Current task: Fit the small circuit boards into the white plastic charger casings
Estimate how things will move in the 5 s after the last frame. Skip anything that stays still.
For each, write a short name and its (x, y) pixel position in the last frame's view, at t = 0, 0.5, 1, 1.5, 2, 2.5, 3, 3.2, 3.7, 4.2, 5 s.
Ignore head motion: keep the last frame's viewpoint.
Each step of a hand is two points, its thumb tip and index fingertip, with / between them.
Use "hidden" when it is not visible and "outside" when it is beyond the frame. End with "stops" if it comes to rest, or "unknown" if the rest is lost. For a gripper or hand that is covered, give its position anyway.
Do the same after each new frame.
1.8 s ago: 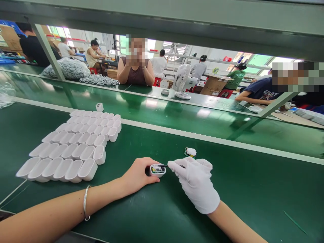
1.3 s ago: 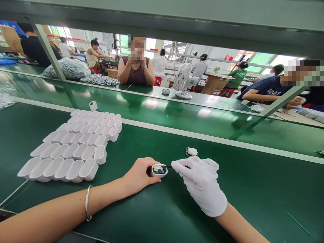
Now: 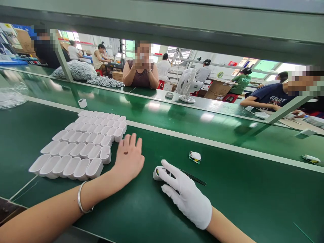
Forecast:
white plastic charger casing: (158, 174) (173, 171) (188, 167) (173, 174) (177, 188) (176, 182) (181, 202) (174, 184) (166, 181) (168, 183) (164, 175)
white plastic charger casing: (118, 135) (119, 137) (125, 142) (130, 147) stops
small circuit board with white pad: hidden hidden hidden (175, 182) hidden hidden hidden (177, 195) (174, 186) (177, 186) (178, 183)
left hand: (138, 154)/(142, 140) (123, 147)/(128, 142) (147, 151)/(148, 141) (174, 187)/(170, 161) (171, 203)/(174, 181) (172, 198)/(176, 167) (174, 220)/(183, 191) (176, 209)/(176, 176) (171, 194)/(172, 175) (164, 186)/(169, 176) (165, 181)/(168, 165)

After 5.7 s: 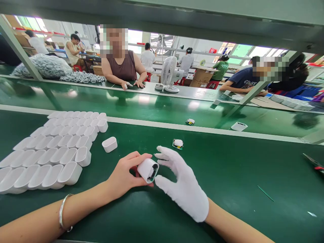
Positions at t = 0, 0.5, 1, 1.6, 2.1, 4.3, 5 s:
white plastic charger casing: (147, 170) (156, 179) (162, 197) (156, 180) (155, 177) (124, 162) (124, 162)
white plastic charger casing: (110, 144) (110, 144) (110, 144) (110, 144) (110, 144) (124, 143) (134, 185)
small circuit board with white pad: (153, 173) hidden hidden hidden hidden (160, 153) (160, 153)
small circuit board with white pad: (190, 122) (190, 122) (190, 122) (190, 122) (190, 122) hidden (155, 180)
left hand: (153, 181)/(153, 160) (149, 180)/(153, 164) (143, 187)/(150, 185) (150, 195)/(159, 173) (147, 180)/(155, 167) (126, 147)/(126, 133) (132, 191)/(151, 152)
right hand: (157, 176)/(156, 154) (157, 180)/(156, 166) (161, 185)/(152, 176) (156, 192)/(155, 167) (157, 179)/(154, 160) (127, 115)/(129, 112) (155, 189)/(157, 164)

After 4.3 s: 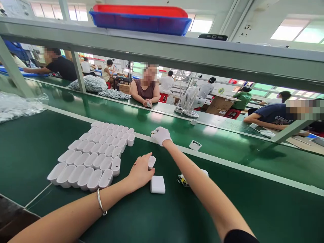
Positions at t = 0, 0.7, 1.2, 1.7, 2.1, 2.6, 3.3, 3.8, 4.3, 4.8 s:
white plastic charger casing: (151, 162) (176, 209) (178, 196) (180, 194) (181, 195) (188, 204) (180, 209) (177, 202) stops
small circuit board with white pad: hidden (192, 211) (188, 205) (187, 203) (185, 201) (191, 212) (178, 209) (175, 202) stops
black tweezers: (196, 185) (196, 185) (196, 185) (196, 185) (196, 185) (196, 185) (193, 194) (184, 195) (182, 197) (184, 194)
left hand: (152, 167)/(152, 152) (166, 217)/(183, 179) (174, 207)/(181, 189) (174, 199)/(181, 186) (176, 200)/(181, 188) (184, 219)/(188, 196) (174, 220)/(183, 208) (176, 217)/(173, 205) (175, 215)/(173, 208) (175, 214)/(172, 208)
right hand: (154, 135)/(155, 132) (195, 222)/(195, 195) (190, 211)/(194, 200) (190, 210)/(192, 199) (193, 209)/(189, 186) (192, 212)/(179, 202) (200, 197)/(202, 204) (195, 193)/(186, 193) (199, 196)/(184, 199) (201, 190)/(190, 195)

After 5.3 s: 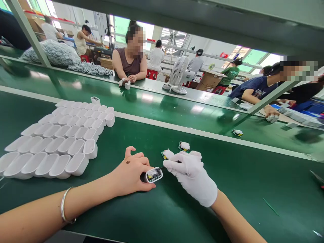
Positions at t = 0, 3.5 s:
black tweezers: (162, 168) (201, 152)
left hand: (153, 184)/(151, 179) (151, 167)/(149, 167)
right hand: (173, 163)/(163, 168) outside

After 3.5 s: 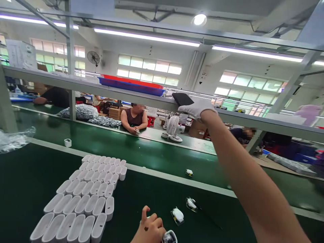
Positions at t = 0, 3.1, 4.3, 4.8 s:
left hand: (162, 234)/(161, 234) (176, 101)/(174, 106) (185, 114)/(179, 103) (187, 114)/(177, 104)
right hand: (182, 106)/(191, 108) (173, 120)/(190, 108) (178, 109)/(185, 104) (187, 106)/(186, 104)

